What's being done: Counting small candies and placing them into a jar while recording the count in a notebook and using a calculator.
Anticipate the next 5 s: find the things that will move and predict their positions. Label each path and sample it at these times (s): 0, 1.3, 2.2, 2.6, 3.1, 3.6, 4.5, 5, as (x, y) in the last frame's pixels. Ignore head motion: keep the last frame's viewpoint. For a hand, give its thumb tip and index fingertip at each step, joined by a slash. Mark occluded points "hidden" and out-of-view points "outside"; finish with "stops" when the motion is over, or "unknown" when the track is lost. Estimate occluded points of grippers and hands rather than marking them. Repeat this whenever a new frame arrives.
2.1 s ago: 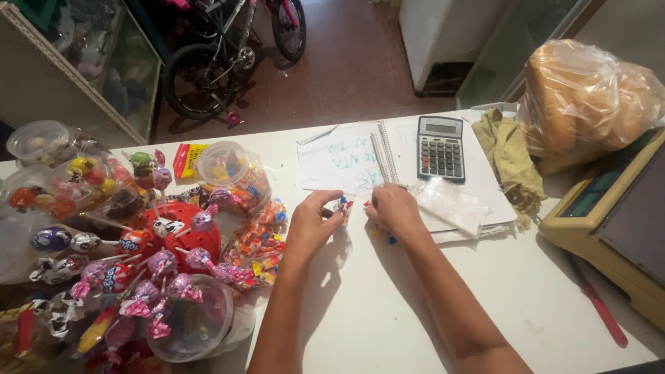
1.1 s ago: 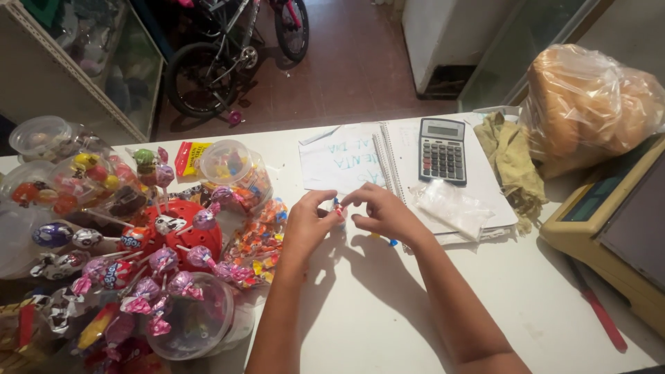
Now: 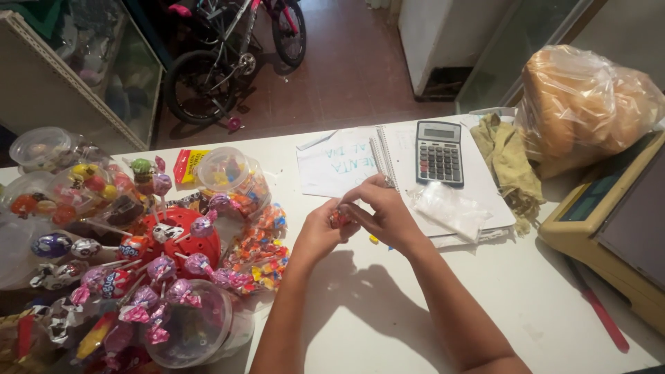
clear plastic jar: (232, 180) (232, 180) (232, 180) (232, 180) (232, 180) (232, 180) (243, 173) (332, 227)
round clear jar lid: (221, 168) (221, 168) (221, 168) (221, 168) (221, 168) (221, 168) (238, 150) (366, 218)
small filled bag of candies: (341, 218) (344, 219) (306, 236) (288, 232) (288, 232) (288, 232) (288, 232) hidden
heap of small colorful candies: (244, 195) (244, 195) (244, 195) (244, 195) (244, 195) (244, 195) (245, 189) (317, 236)
left hand: (359, 229)/(351, 210) (355, 228)/(355, 207) (300, 233)/(303, 228) (277, 225)/(282, 229) (337, 234)/(330, 222) (340, 266)/(338, 252) (321, 283)/(317, 275) (273, 263)/(331, 245)
right hand: (345, 208)/(339, 206) (341, 232)/(333, 200) (358, 219)/(349, 213) (410, 209)/(410, 195) (445, 211)/(449, 193) (378, 211)/(378, 167) (229, 190)/(251, 128) (352, 257)/(369, 186)

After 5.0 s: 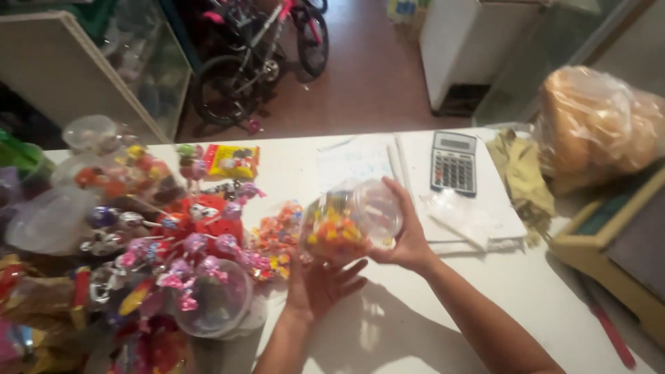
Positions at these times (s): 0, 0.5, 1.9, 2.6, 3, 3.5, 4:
clear plastic jar: (348, 221) (342, 242) (349, 238) (361, 229) (359, 228) (359, 223) (356, 214)
round clear jar lid: (382, 213) (388, 229) (403, 222) (409, 218) (408, 216) (406, 213) (405, 210)
heap of small colorful candies: (332, 231) (342, 249) (354, 242) (371, 235) (373, 236) (379, 253) (377, 257)
left hand: (293, 249)/(346, 238) (324, 254)/(312, 218) (362, 248)/(323, 196) (379, 238)/(357, 190) (371, 236)/(348, 191) (376, 236)/(357, 189) (376, 223)/(360, 178)
right hand: (367, 247)/(387, 182) (388, 227)/(383, 203) (401, 207)/(392, 198) (410, 201)/(400, 190) (405, 209)/(397, 189) stops

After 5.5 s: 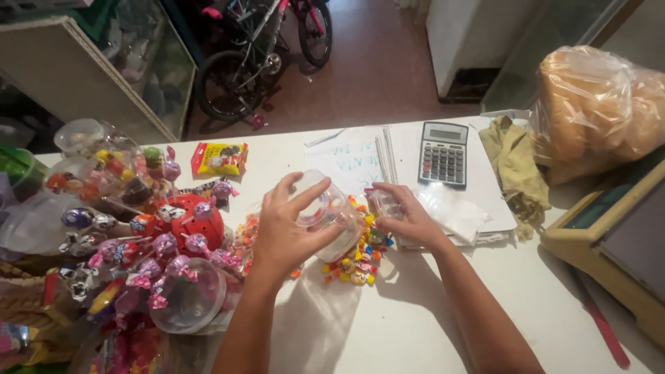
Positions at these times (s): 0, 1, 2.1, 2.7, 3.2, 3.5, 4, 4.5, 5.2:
clear plastic jar: (326, 215) (329, 205) (280, 152) (264, 166) (267, 165) (267, 165) (267, 165) (264, 164) (273, 168)
round clear jar lid: (386, 207) (386, 191) (301, 134) (259, 144) (261, 143) (261, 143) (261, 143) (259, 142) (267, 146)
large green wrapped candy: hidden hidden hidden hidden (318, 220) (315, 217) (323, 195) hidden hidden
left hand: (346, 231)/(329, 182) (298, 207)/(274, 183) (350, 302)/(345, 281) (353, 305)/(348, 287) (351, 296)/(346, 277) (376, 332)/(369, 324) (337, 269)/(344, 264) (289, 177)/(227, 154) (292, 179)/(247, 147)
right hand: (374, 224)/(374, 184) (384, 207)/(388, 166) (280, 167)/(284, 109) (242, 178)/(252, 130) (323, 234)/(328, 221) (331, 238)/(328, 223) (329, 184)/(326, 186) (243, 159)/(259, 118) (274, 167)/(254, 130)

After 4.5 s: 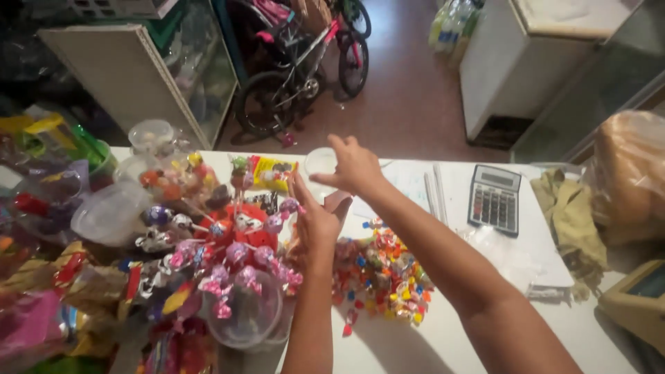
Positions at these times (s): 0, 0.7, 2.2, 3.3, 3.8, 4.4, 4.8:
clear plastic jar: (325, 185) (332, 190) (340, 195) (347, 189) stops
round clear jar lid: (323, 163) (331, 168) hidden hidden (395, 200) stops
large dark wrapped candy: hidden hidden hidden hidden hidden (403, 266) (393, 213)
left hand: (353, 201)/(297, 171) (348, 203)/(310, 166) (347, 189)/(330, 169) (377, 258)/(371, 247) (376, 265)/(373, 256) (341, 167)/(342, 164) (335, 200)/(336, 186)
right hand: (310, 178)/(328, 141) (340, 189)/(324, 151) (330, 152)/(317, 136) (343, 181)/(336, 178) (414, 268)/(397, 260) (409, 273)/(396, 259) (394, 225)/(389, 218)

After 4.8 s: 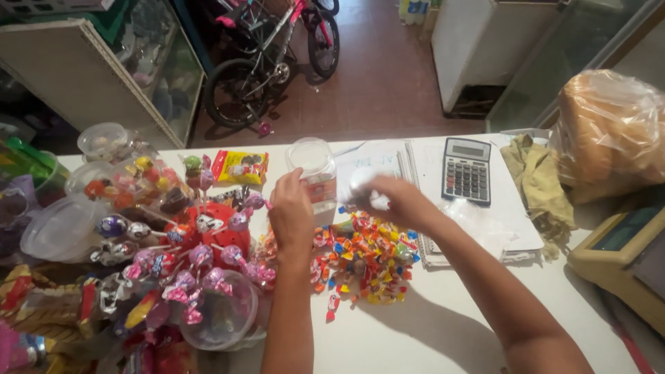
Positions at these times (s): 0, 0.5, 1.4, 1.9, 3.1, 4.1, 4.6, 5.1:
large dark wrapped candy: (361, 196) (346, 179) (323, 150) hidden hidden hidden hidden hidden
large green wrapped candy: (403, 252) (403, 252) (403, 252) (403, 252) (403, 252) (402, 253) (401, 254) (365, 209)
left hand: (303, 188)/(303, 173) (310, 195)/(311, 177) (313, 188)/(302, 161) (333, 212)/(338, 201) (341, 150)/(346, 146) (309, 187)/(297, 161) (316, 189)/(310, 163) (316, 189)/(310, 165)
right hand: (362, 208)/(357, 202) (319, 167)/(312, 155) (323, 159)/(318, 144) (356, 268)/(351, 244) (365, 305)/(365, 290) (358, 190)/(358, 172) (406, 262)/(394, 249) (409, 261)/(404, 255)

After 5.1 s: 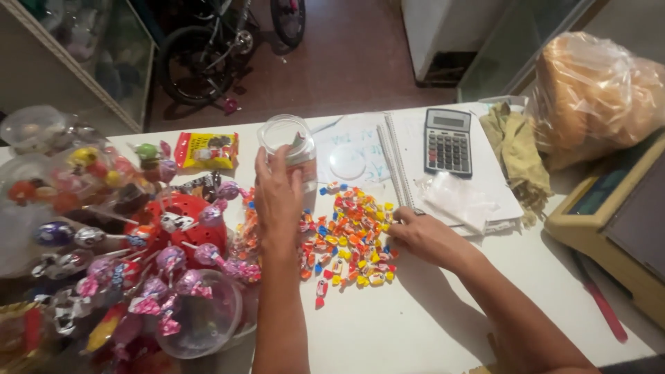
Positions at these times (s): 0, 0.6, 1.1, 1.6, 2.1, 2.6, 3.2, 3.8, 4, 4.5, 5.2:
clear plastic jar: (289, 154) (289, 159) (283, 147) (244, 142) (232, 148) stops
large green wrapped candy: (351, 193) (298, 135) hidden hidden hidden hidden hidden hidden hidden hidden hidden
small empty clear plastic bag: hidden hidden hidden hidden hidden (439, 188) (439, 189) (421, 185) (386, 187) (345, 189) (338, 187)
left hand: (296, 175)/(288, 148) (292, 181)/(261, 145) (291, 169)/(294, 139) (339, 173)/(345, 160) (365, 183)/(373, 167) (332, 173)/(340, 155) (358, 178)/(360, 165) (371, 189)/(367, 173) (394, 207)/(377, 181) (329, 189)/(325, 179) (329, 180)/(328, 178)
right hand: (398, 242)/(392, 236) (299, 141)/(292, 122) (296, 159)/(291, 140) (250, 155)/(245, 134) (300, 164)/(290, 127) (444, 195)/(449, 172) (427, 206)/(430, 197) (431, 186)/(441, 185) (395, 178)/(406, 176) (359, 187)/(373, 150) (352, 188)/(353, 162)

